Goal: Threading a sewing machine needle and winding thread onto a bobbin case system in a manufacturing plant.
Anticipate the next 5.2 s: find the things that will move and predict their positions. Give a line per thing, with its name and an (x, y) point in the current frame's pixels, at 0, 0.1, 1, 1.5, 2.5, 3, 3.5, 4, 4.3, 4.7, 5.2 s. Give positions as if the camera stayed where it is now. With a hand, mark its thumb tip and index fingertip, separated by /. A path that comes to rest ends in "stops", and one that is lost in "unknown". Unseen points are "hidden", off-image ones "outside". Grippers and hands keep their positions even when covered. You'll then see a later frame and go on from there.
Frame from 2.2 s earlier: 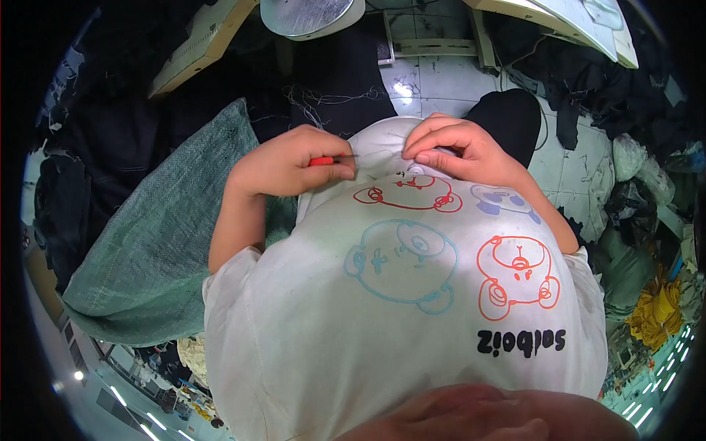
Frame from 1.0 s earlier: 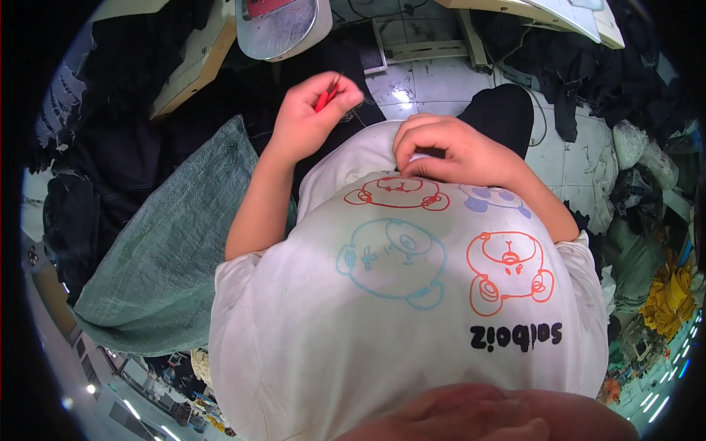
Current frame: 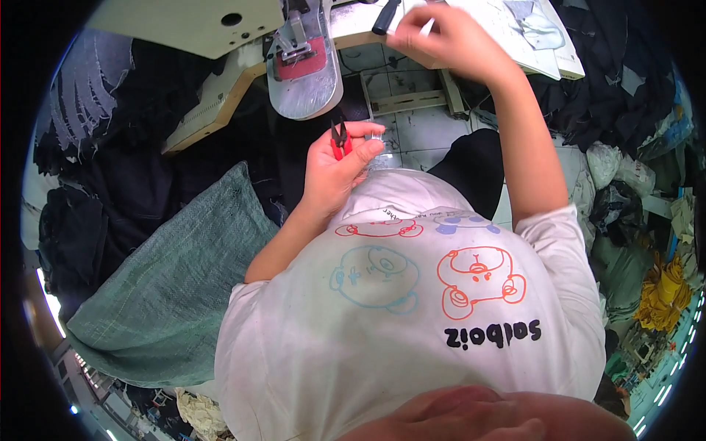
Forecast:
red thread snips: (341, 140) (336, 147) (333, 136) (349, 125) (339, 117) (349, 126) (400, 130) (403, 141) (404, 148) (405, 155) (362, 133)
small metal bobbin: (375, 138) (372, 140) (375, 121) (395, 114) (384, 117) (398, 123) (453, 119) (517, 132) (495, 139) (461, 150) (471, 139)
long black-handled screwdriver: (388, 13) (385, 19) (528, 150) (506, 162) (503, 165) (509, 166) (454, 120) (522, 111) (495, 115) (453, 114) (461, 105)
loose white thread: hidden hidden (375, 159) (398, 149) (387, 154) (390, 161) (424, 168) (218, 275) (323, 193) hidden hidden
left hand: (377, 143)/(376, 128) (374, 151)/(374, 129) (375, 136)/(378, 105) (387, 126)/(400, 99) (362, 120)/(391, 101) (398, 131)/(400, 111) (433, 141)/(438, 137) (127, 325)/(130, 322) (312, 167)/(321, 135) (437, 160)/(444, 146) (390, 128)/(392, 109)
right hand: (394, 41)/(398, 32) (387, 7)/(421, 13) (543, 166)/(534, 149) (556, 206)/(553, 185) (555, 206)/(555, 183) (555, 207)/(559, 184) (483, 181)/(479, 159) (515, 147)/(508, 141) (508, 143)/(482, 144) (475, 154)/(450, 157) (468, 161)/(461, 133)

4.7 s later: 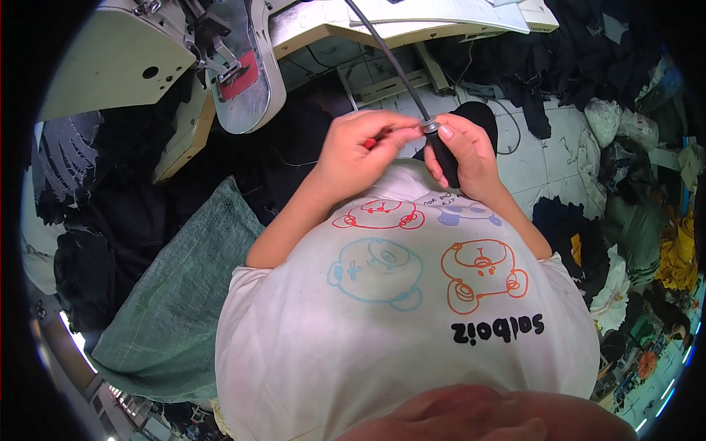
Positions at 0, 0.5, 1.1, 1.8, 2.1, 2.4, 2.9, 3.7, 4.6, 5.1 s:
red thread snips: (371, 142) (326, 129) (375, 125) (211, 188) (250, 189) (244, 192) (257, 189) (302, 160) (350, 131) (329, 142)
small metal bobbin: (428, 127) (436, 112) (415, 125) (244, 175) (284, 173) (275, 177) (290, 175) (338, 154) (397, 135) (408, 136)
long black-handled screwdriver: (411, 90) (420, 79) (389, 94) (541, 47) outside outside outside outside stops
loose white thread: hidden hidden hidden (291, 158) (313, 170) (302, 176) (317, 177) (365, 158) hidden hidden
left hand: (405, 141)/(410, 125) (353, 119)/(353, 99) (416, 140)/(413, 127) (243, 194)/(256, 148) (284, 193)/(293, 156) (277, 194)/(287, 160) (290, 192)/(301, 156) (342, 170)/(347, 141) (389, 141)/(404, 134) (377, 139)/(387, 139)
right hand: (442, 127)/(417, 136) (437, 137)/(425, 109) (418, 150)/(411, 100) (567, 96)/(555, 73) outside outside outside (631, 97)/(637, 83) (409, 149)/(391, 118) (413, 151)/(404, 132)

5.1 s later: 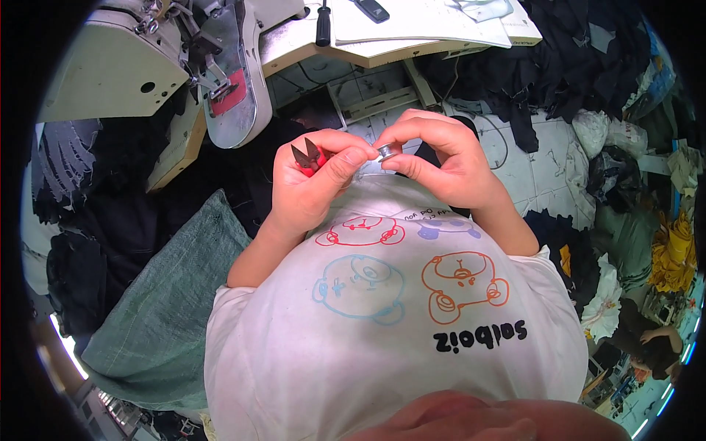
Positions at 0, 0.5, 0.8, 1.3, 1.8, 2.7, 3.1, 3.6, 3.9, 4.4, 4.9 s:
red thread snips: (310, 158) (335, 164) (324, 145) (300, 168) (337, 116) (473, 84) hidden hidden hidden hidden hidden
small metal bobbin: (385, 152) (394, 153) (398, 154) (455, 145) (511, 165) (522, 194) hidden hidden hidden hidden hidden
loose white thread: hidden hidden (380, 148) (401, 153) (446, 145) (492, 149) (528, 152) (580, 197) hidden hidden hidden
left hand: (355, 155)/(365, 155) (381, 150)/(383, 142) (366, 133)/(373, 135) (339, 146)/(343, 145) (371, 127)/(371, 132) (481, 75)/(456, 91) (514, 69)/(485, 80) (554, 51)/(523, 55) outside (434, 74)/(412, 69) (398, 88)/(401, 86)
right hand: (391, 166)/(381, 149) (392, 157)/(369, 123) (401, 167)/(393, 124) (449, 164)/(460, 139) (503, 180)/(510, 167) (514, 204)/(520, 198) (549, 216)/(555, 211) (575, 249)/(578, 247) (579, 298)/(580, 295) (565, 251)/(575, 236) (540, 210)/(549, 200)

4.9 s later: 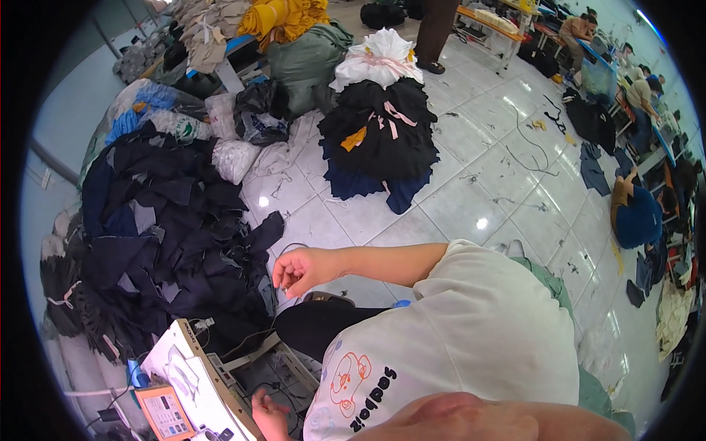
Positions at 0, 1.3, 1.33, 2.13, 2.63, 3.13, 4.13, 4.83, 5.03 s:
red thread snips: hidden hidden hidden hidden (268, 421) (271, 433) (274, 430) outside outside
small metal bobbin: hidden (273, 379) (273, 381) (262, 388) (264, 380) (270, 392) (271, 389) (274, 396) (285, 403)
left hand: (272, 397)/(269, 393) (277, 385)/(272, 377) (277, 386)/(272, 378) (263, 397)/(254, 389) (285, 407)/(262, 391) (281, 407)/(274, 402) (288, 412)/(285, 410) (266, 428)/(270, 427) (257, 431)/(263, 428)
right hand: (290, 299)/(278, 289) (281, 383)/(277, 375) (281, 384)/(278, 376) (272, 386)/(261, 382) (272, 379)/(256, 377) (277, 392)/(263, 390) (267, 381)/(264, 388) (284, 397)/(271, 393) (296, 404)/(281, 400)

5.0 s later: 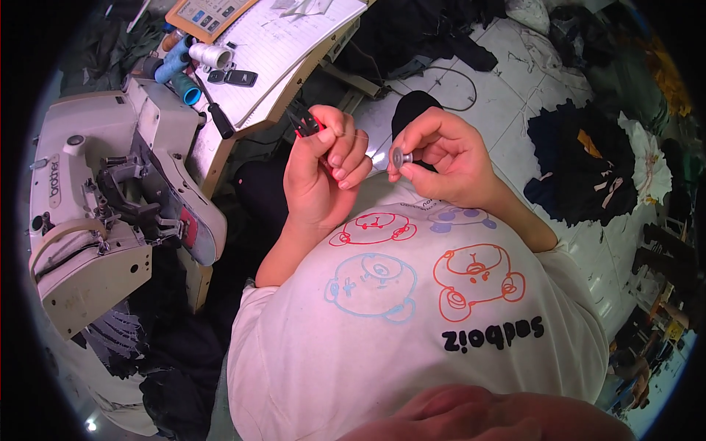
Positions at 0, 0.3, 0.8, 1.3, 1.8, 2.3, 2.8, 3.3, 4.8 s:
red thread snips: (306, 123) (297, 137) (239, 153) (213, 157) (318, 149) (273, 46) (256, 19) stops
small metal bobbin: (400, 158) (411, 146) (425, 135) (460, 121) (500, 93) (536, 85) (304, 188) hidden hidden
loose white thread: hidden (376, 152) (344, 135) (356, 113) hidden hidden hidden hidden hidden
left hand: (327, 128)/(334, 134) (315, 138)/(321, 144) (240, 135)/(246, 139) (199, 137)/(202, 144) (304, 144)/(303, 140) (293, 49)/(265, 47) (318, 187)/(300, 169) unknown
right hand: (404, 174)/(407, 151) (409, 167)/(415, 142) (423, 155)/(433, 134) (454, 139)/(466, 117) (500, 101)/(514, 81) (529, 87)/(537, 79) (323, 190)/(295, 181) (196, 154)/(147, 149) unknown

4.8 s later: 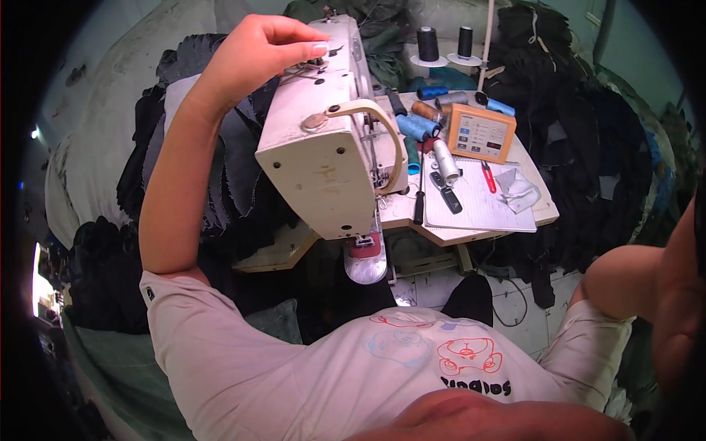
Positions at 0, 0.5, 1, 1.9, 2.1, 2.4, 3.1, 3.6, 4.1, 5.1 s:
left hand: (320, 52)/(322, 45) (319, 51)/(323, 48) (318, 53)/(321, 49) (303, 24)/(306, 18) (315, 23)/(316, 18) (323, 25)/(319, 26) (283, 51)/(287, 53) (303, 30)/(300, 31) (334, 33)/(333, 31) (321, 35)/(319, 34)

